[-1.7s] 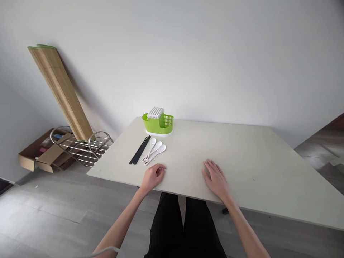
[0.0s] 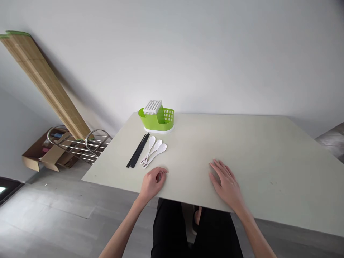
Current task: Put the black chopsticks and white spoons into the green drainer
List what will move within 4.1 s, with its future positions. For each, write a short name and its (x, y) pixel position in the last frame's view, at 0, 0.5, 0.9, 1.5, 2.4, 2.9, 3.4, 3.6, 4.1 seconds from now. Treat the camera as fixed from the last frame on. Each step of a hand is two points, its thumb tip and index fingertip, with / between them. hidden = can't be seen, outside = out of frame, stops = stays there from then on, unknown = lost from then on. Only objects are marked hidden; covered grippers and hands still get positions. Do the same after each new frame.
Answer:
green drainer with white top: (156, 118) (156, 118) (156, 118) (156, 118) (164, 118) (168, 118) (159, 118) stops
two white spoons: (151, 150) (151, 150) (151, 150) (151, 150) (151, 150) (151, 150) (151, 150) (151, 150) (153, 141)
left hand: (163, 174)/(167, 175) (163, 174)/(166, 175) (163, 174)/(166, 175) (161, 174)/(164, 176) (162, 173)/(165, 175) (161, 173)/(164, 175) (162, 173)/(165, 175) (156, 169)/(158, 165) (157, 154)/(157, 143)
right hand: (211, 175)/(210, 163) (209, 176)/(208, 162) (201, 171)/(200, 158) (170, 137)/(164, 124) (183, 138)/(174, 123) (186, 138)/(178, 123) (176, 137)/(169, 121) (180, 141)/(173, 123) (236, 163)/(241, 149)

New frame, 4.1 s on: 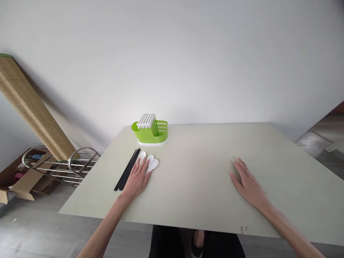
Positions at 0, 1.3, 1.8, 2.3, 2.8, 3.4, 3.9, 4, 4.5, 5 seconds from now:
green drainer with white top: (150, 131) (150, 131) (150, 131) (150, 131) (150, 131) (152, 129) (176, 130) (184, 130) (204, 132) (203, 132)
pair of black chopsticks: (126, 170) (126, 170) (136, 153) (161, 156) (182, 163) (180, 178) stops
pair of black chopsticks: (128, 170) (128, 170) (138, 153) (163, 156) (187, 161) (186, 179) stops
pair of black chopsticks: (130, 170) (130, 170) (139, 153) (164, 156) (189, 161) (188, 180) stops
white spoon: (152, 166) (232, 177) stops
two white spoons: (146, 158) (220, 163) (221, 170) stops
left hand: (151, 173)/(150, 160) (228, 180)/(223, 162) (138, 168)/(137, 157) (166, 175)/(163, 162) (193, 180)/(190, 165) (152, 126)/(151, 119) (181, 128)/(179, 120) (189, 128)/(188, 120) (209, 131)/(209, 119) (180, 149)/(177, 138)
right hand: (232, 176)/(234, 160) (241, 174)/(240, 164) (241, 175)/(242, 166) (241, 176)/(242, 167) (241, 175)/(241, 166) stops

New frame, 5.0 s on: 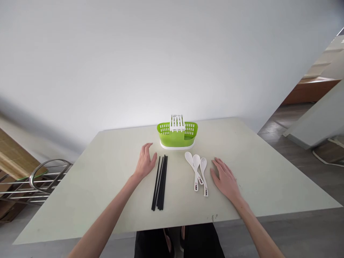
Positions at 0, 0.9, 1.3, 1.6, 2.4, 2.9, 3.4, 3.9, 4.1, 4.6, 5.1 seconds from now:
pair of black chopsticks: (156, 183) (152, 184) (140, 180) (133, 187) (137, 185) (143, 179) (154, 178) (155, 178) (155, 177) (137, 145) (158, 116)
left hand: (156, 153)/(153, 143) (156, 176)/(153, 173) (138, 184)/(136, 185) (132, 189)/(131, 194) (141, 180)/(141, 181) (142, 174)/(142, 174) (153, 174)/(150, 175) (154, 176)/(150, 177) (153, 176)/(151, 177) (134, 143)/(135, 146) (161, 116)/(158, 118)
right hand: (213, 170)/(213, 161) (213, 171)/(213, 161) (213, 171)/(212, 162) (213, 171)/(213, 162) (216, 171)/(216, 162) (218, 183)/(214, 179) (172, 191)/(169, 190) (177, 192)/(176, 194) (178, 193)/(176, 194) (178, 191)/(177, 184) (177, 192)/(173, 185)

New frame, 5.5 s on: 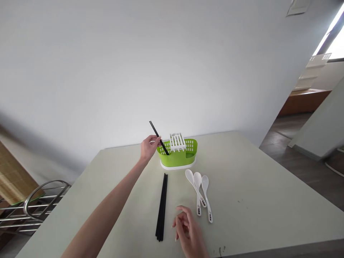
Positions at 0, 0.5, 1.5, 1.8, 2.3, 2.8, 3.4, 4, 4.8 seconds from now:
pair of black chopsticks: (159, 138) (167, 140) stops
pair of black chopsticks: (161, 207) (161, 207) (158, 208) (150, 206) (137, 195) (149, 190) (156, 202) stops
left hand: (162, 136)/(159, 139) (169, 138)/(166, 140) (163, 198)/(158, 199) (154, 198)/(151, 201) (131, 207)/(134, 209) (151, 191)/(151, 193) (156, 198)/(159, 200) (153, 199)/(155, 203) (150, 199)/(155, 201)
right hand: (178, 218)/(175, 211) (177, 217)/(174, 212) (177, 220)/(175, 214) (176, 221)/(175, 215) (177, 222)/(175, 217) (176, 221)/(173, 219) (173, 222)/(169, 221) (175, 222)/(172, 219) (176, 222)/(173, 220)

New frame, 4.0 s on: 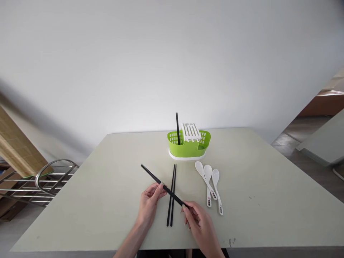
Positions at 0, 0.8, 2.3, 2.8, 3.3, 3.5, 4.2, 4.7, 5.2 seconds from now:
pair of black chopsticks: (166, 188) (165, 189) (175, 128) (179, 129) stops
pair of black chopsticks: (172, 198) (172, 198) (172, 198) (172, 198) (171, 193) (163, 179) (172, 186) stops
left hand: (163, 185)/(165, 189) (161, 185)/(164, 187) (178, 130)/(174, 132) (161, 149)/(160, 150) (171, 188)/(168, 186) (158, 185)/(160, 187) (174, 183)/(172, 184) (174, 184)/(173, 183) (171, 182)/(172, 183)

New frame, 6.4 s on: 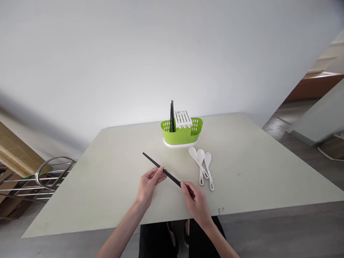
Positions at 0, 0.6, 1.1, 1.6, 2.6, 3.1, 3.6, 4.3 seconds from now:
pair of black chopsticks: (163, 171) (130, 132) (157, 112) (165, 116) (167, 119) stops
white spoon: (209, 169) (209, 169) (209, 169) (209, 169) (209, 169) (209, 170) (212, 174) (169, 116)
left hand: (163, 168)/(165, 172) (130, 130)/(132, 132) (161, 111)/(157, 112) (168, 118)/(165, 117) (131, 179)/(131, 178) (131, 180)/(132, 180) (131, 182)/(133, 182) (131, 183)/(134, 184)
right hand: (183, 186)/(178, 185) (182, 188)/(179, 184) (181, 187)/(176, 186) (180, 188)/(174, 188) (212, 161)/(213, 158) (205, 159)/(208, 152) (211, 155)/(212, 157) (170, 98)/(171, 101)

